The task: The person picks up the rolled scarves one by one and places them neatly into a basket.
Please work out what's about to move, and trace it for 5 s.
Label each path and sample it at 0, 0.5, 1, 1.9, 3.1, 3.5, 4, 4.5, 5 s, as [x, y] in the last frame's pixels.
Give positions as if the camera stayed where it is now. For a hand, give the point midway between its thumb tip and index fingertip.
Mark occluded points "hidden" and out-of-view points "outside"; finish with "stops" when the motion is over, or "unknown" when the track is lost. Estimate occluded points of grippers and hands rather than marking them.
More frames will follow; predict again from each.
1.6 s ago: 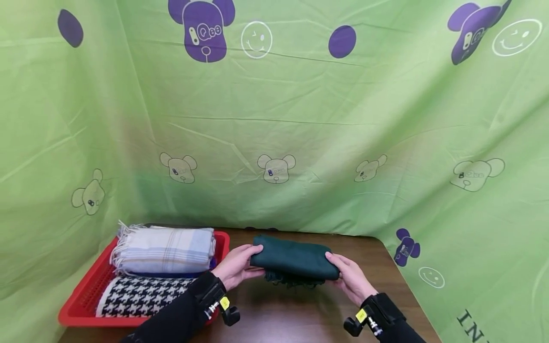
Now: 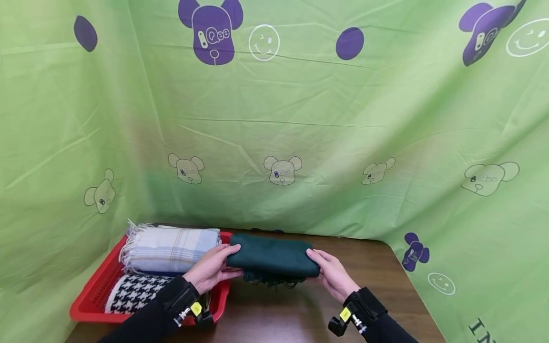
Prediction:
dark green rolled scarf: [273, 257] [266, 257] [260, 256] [245, 256] [224, 255] [217, 255] [209, 259] [201, 263] [192, 267]
left hand: [244, 247] [238, 245] [229, 245] [211, 245] [189, 246] [182, 246] [172, 248] [164, 255] [155, 259]
right hand: [311, 253] [307, 252] [301, 251] [287, 251] [270, 250] [263, 249] [256, 250] [250, 253] [242, 255]

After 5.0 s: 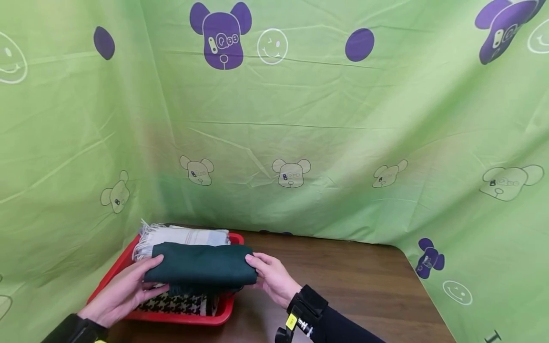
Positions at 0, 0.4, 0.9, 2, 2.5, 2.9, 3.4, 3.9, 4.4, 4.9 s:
dark green rolled scarf: [201, 267] [194, 270] [185, 273] [168, 277] [165, 280] [164, 280] [161, 281] [162, 281] [165, 280] [166, 282]
left hand: [165, 258] [158, 261] [148, 263] [126, 266] [125, 269] [125, 271] [124, 272] [128, 274] stops
right hand: [250, 257] [244, 261] [235, 264] [215, 270] [211, 273] [210, 275] stops

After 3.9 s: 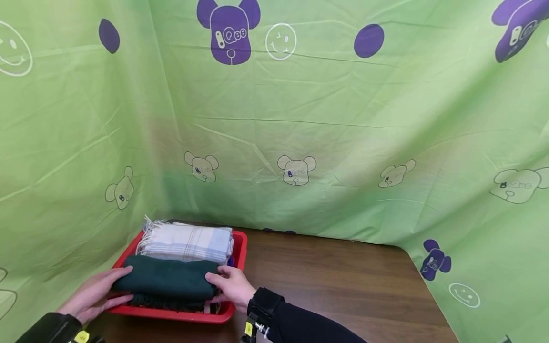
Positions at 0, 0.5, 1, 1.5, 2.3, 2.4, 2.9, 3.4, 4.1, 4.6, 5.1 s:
left hand: [131, 271] [132, 267] [135, 270] [133, 270] [136, 257] [135, 255] [144, 244] [156, 242] [184, 243] [210, 239] [236, 241]
right hand: [213, 275] [213, 275] [213, 277] [216, 274] [229, 260] [232, 258] [243, 250] [254, 247] [277, 244] [292, 244] [302, 246]

